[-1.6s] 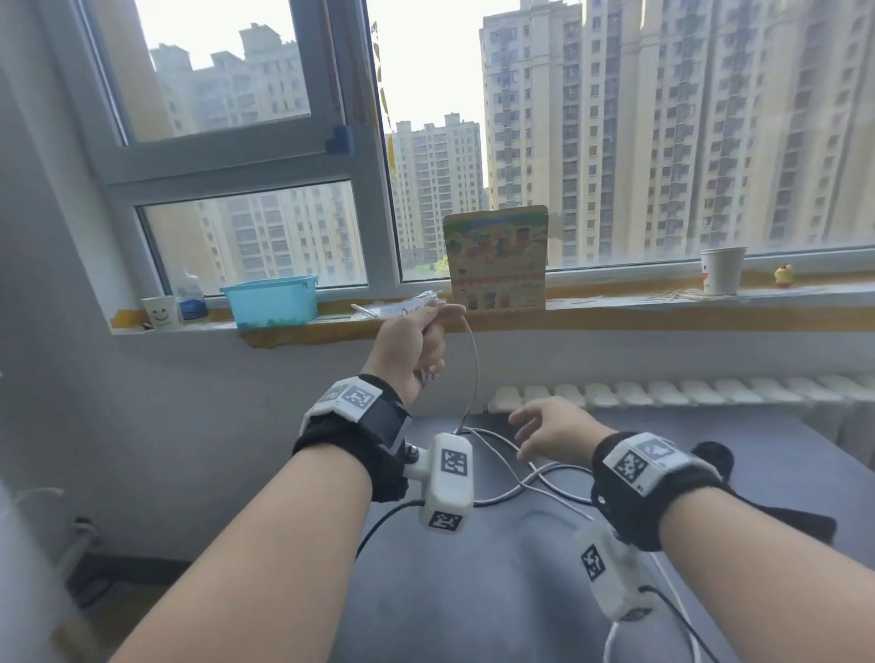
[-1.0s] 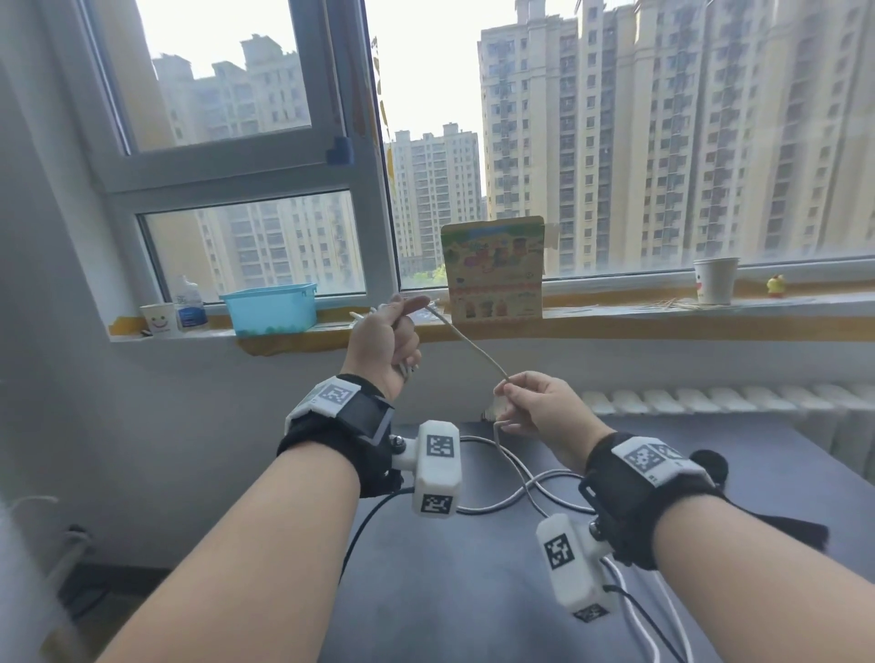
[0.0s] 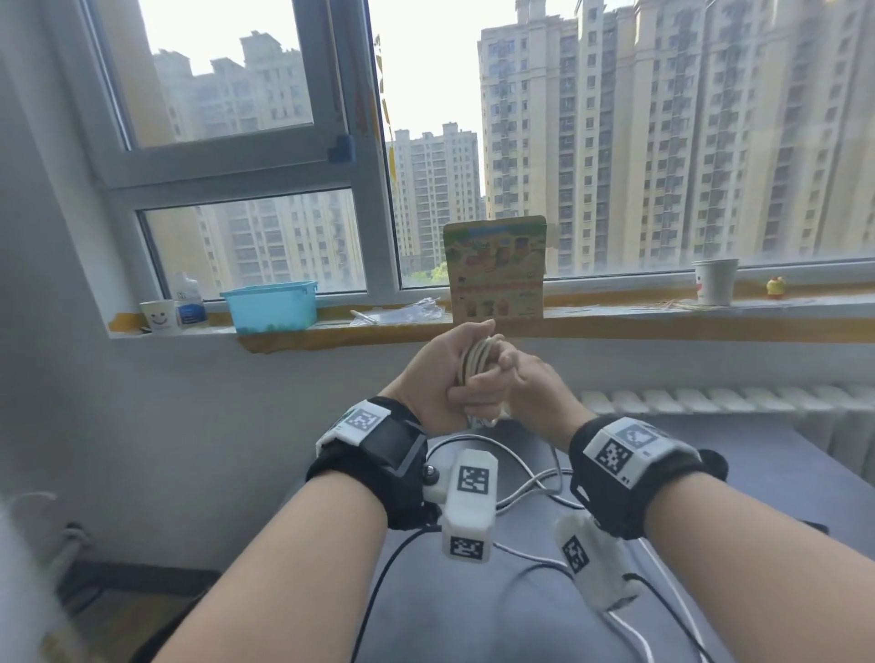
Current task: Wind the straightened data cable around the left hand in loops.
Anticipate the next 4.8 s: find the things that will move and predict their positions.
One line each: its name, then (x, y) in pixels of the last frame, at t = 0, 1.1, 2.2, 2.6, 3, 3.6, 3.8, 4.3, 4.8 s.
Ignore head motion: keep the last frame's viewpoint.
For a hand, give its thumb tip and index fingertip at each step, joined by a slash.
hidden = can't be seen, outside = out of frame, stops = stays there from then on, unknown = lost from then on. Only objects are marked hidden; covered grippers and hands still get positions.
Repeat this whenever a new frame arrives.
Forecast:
white data cable: (476, 361) (466, 413) (479, 376) (470, 394) (490, 389) (482, 381) (465, 382) (447, 374) (479, 419)
left hand: (501, 327)/(516, 366) (458, 357)/(438, 348) (463, 361)/(459, 384) (462, 358)/(460, 385) (508, 405)/(494, 435) (491, 321)/(523, 321) (467, 332)/(495, 331) (472, 374)/(483, 384) (492, 372)/(500, 438)
right hand: (483, 353)/(475, 370) (485, 418)/(471, 424) (498, 388)/(492, 395) (475, 433)/(476, 444) (518, 349)/(506, 357) (483, 442)/(476, 456) (472, 440)/(482, 463) (483, 435)/(479, 441) (494, 405)/(508, 407)

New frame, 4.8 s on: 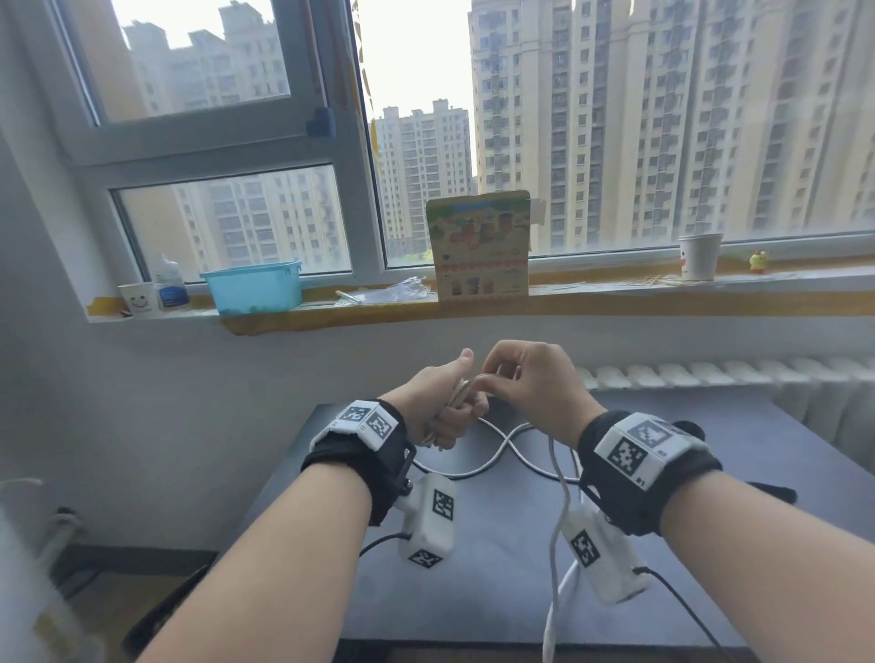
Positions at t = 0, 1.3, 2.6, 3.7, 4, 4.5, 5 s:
white data cable: (458, 394) (430, 327) (457, 388) (455, 395) (443, 367) (453, 401) (478, 404)
left hand: (471, 347)/(479, 411) (460, 316)/(467, 325) (450, 341)/(470, 405) (476, 327)/(508, 326) (450, 323)/(461, 307) (462, 352)/(469, 335) (470, 385)/(483, 389)
right hand: (473, 379)/(487, 381) (456, 417)/(465, 433) (479, 378)/(485, 384) (471, 425)/(467, 422) (465, 430)/(458, 432) (484, 413)/(475, 416) (493, 388)/(488, 393)

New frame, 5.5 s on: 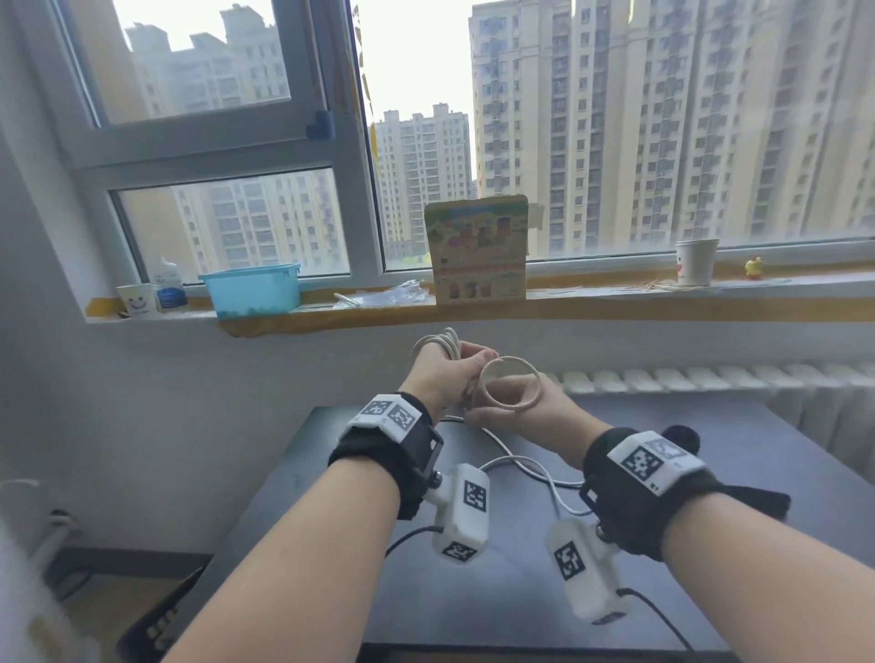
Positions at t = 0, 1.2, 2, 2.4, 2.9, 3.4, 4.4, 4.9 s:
white data cable: (481, 380) (494, 354) (477, 374) (473, 374) (500, 404) (508, 398) (465, 357) (492, 376)
left hand: (493, 354)/(491, 360) (475, 348)/(478, 364) (501, 380)/(493, 419) (477, 327)/(500, 399) (498, 337)/(511, 385) (495, 347)/(505, 382) (452, 304)/(463, 312) (480, 347)/(476, 384)
right hand: (468, 420)/(467, 410) (556, 403)/(535, 393) (486, 357)/(470, 362) (484, 332)/(470, 380) (512, 329)/(501, 373) (520, 351)/(517, 373) (473, 416)/(483, 425) (504, 344)/(496, 393)

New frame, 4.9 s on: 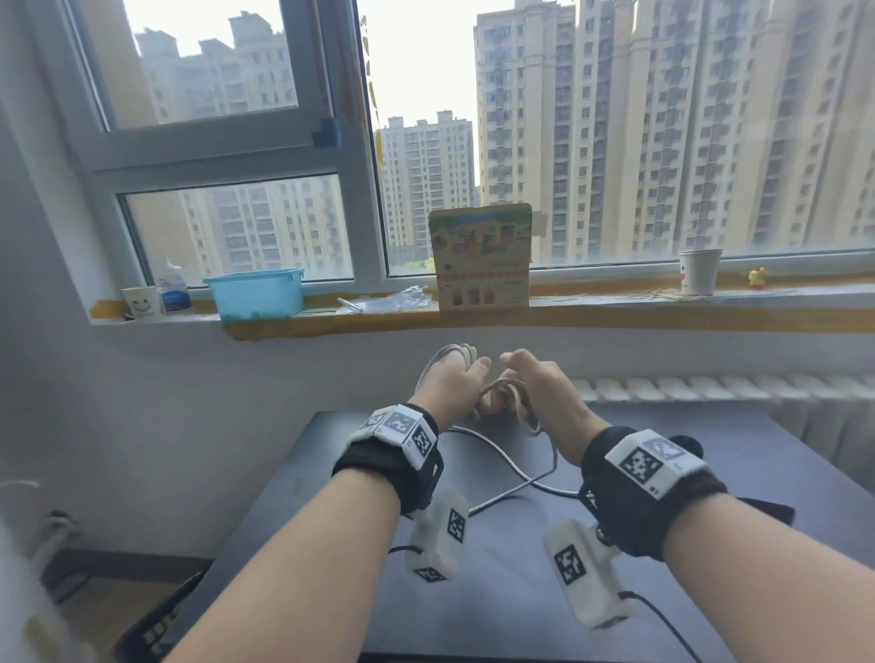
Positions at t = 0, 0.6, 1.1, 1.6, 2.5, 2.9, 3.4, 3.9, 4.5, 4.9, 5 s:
white data cable: (495, 384) (494, 382) (471, 366) (483, 404) (471, 393) (502, 388) (488, 382) (494, 401) (484, 403) (501, 404) (503, 384)
left hand: (483, 355)/(479, 392) (488, 366)/(477, 368) (468, 362)/(457, 372) (494, 374)/(496, 398) (468, 338)/(468, 368) (491, 339)/(506, 366) (498, 339)/(493, 344) (485, 319)/(511, 345) (479, 314)/(496, 344) (491, 320)/(497, 359) (482, 318)/(487, 366)
right hand: (508, 352)/(500, 402) (518, 386)/(507, 382) (487, 366)/(500, 381) (555, 343)/(551, 378) (513, 357)/(499, 363) (508, 355)/(494, 363) (511, 342)/(484, 370) (507, 355)/(490, 378) (496, 336)/(475, 370) (507, 344)/(495, 370) (519, 346)/(506, 374)

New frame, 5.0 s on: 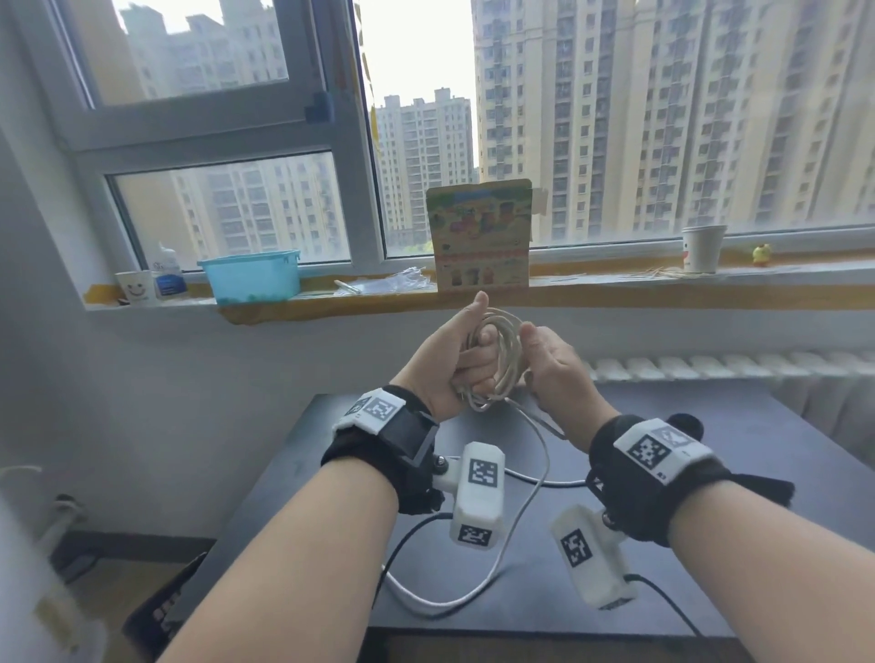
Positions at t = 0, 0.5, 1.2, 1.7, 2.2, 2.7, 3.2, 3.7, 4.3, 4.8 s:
white data cable: (503, 362) (518, 350) (450, 362) (467, 364) (503, 380) (504, 355) (450, 354) (442, 379) (443, 392) (481, 373)
left hand: (481, 294)/(487, 343) (492, 281)/(510, 316) (444, 304)/(447, 313) (467, 322)/(483, 375) (493, 318)/(506, 378) (485, 283)/(496, 324) (442, 273)/(446, 306) (458, 308)/(458, 343) (452, 318)/(463, 383) (475, 319)/(481, 384)
right hand: (519, 323)/(506, 352) (503, 386)/(502, 410) (462, 375)/(463, 394) (482, 340)/(485, 357) (504, 325)/(506, 343) (504, 360)/(489, 370) (449, 386)/(446, 416) (456, 378)/(458, 399) (451, 374)/(456, 371) (489, 333)/(488, 333)

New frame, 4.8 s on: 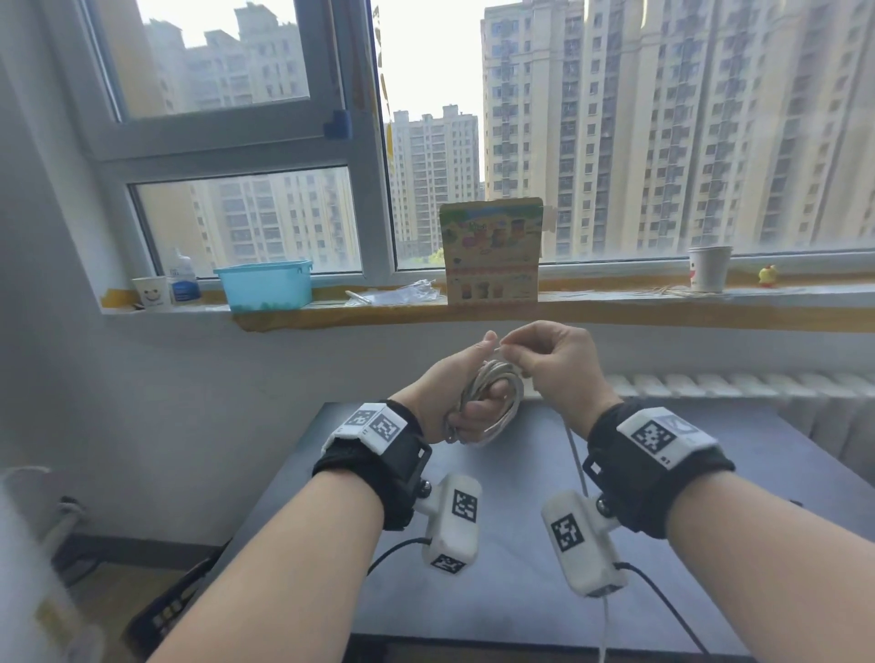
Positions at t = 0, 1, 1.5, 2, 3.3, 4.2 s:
white data cable: (495, 385) (496, 365) (430, 328) (463, 387) (494, 382) (454, 390)
left hand: (490, 333)/(496, 396) (507, 296)/(499, 323) (461, 318)/(458, 342) (456, 331)/(481, 386) (509, 316)/(504, 347) (472, 350)/(470, 365)
right hand: (503, 346)/(502, 347) (507, 370)/(506, 400) (464, 406)/(464, 427) (477, 368)/(478, 382) (513, 391)/(508, 413) (486, 420)/(486, 437)

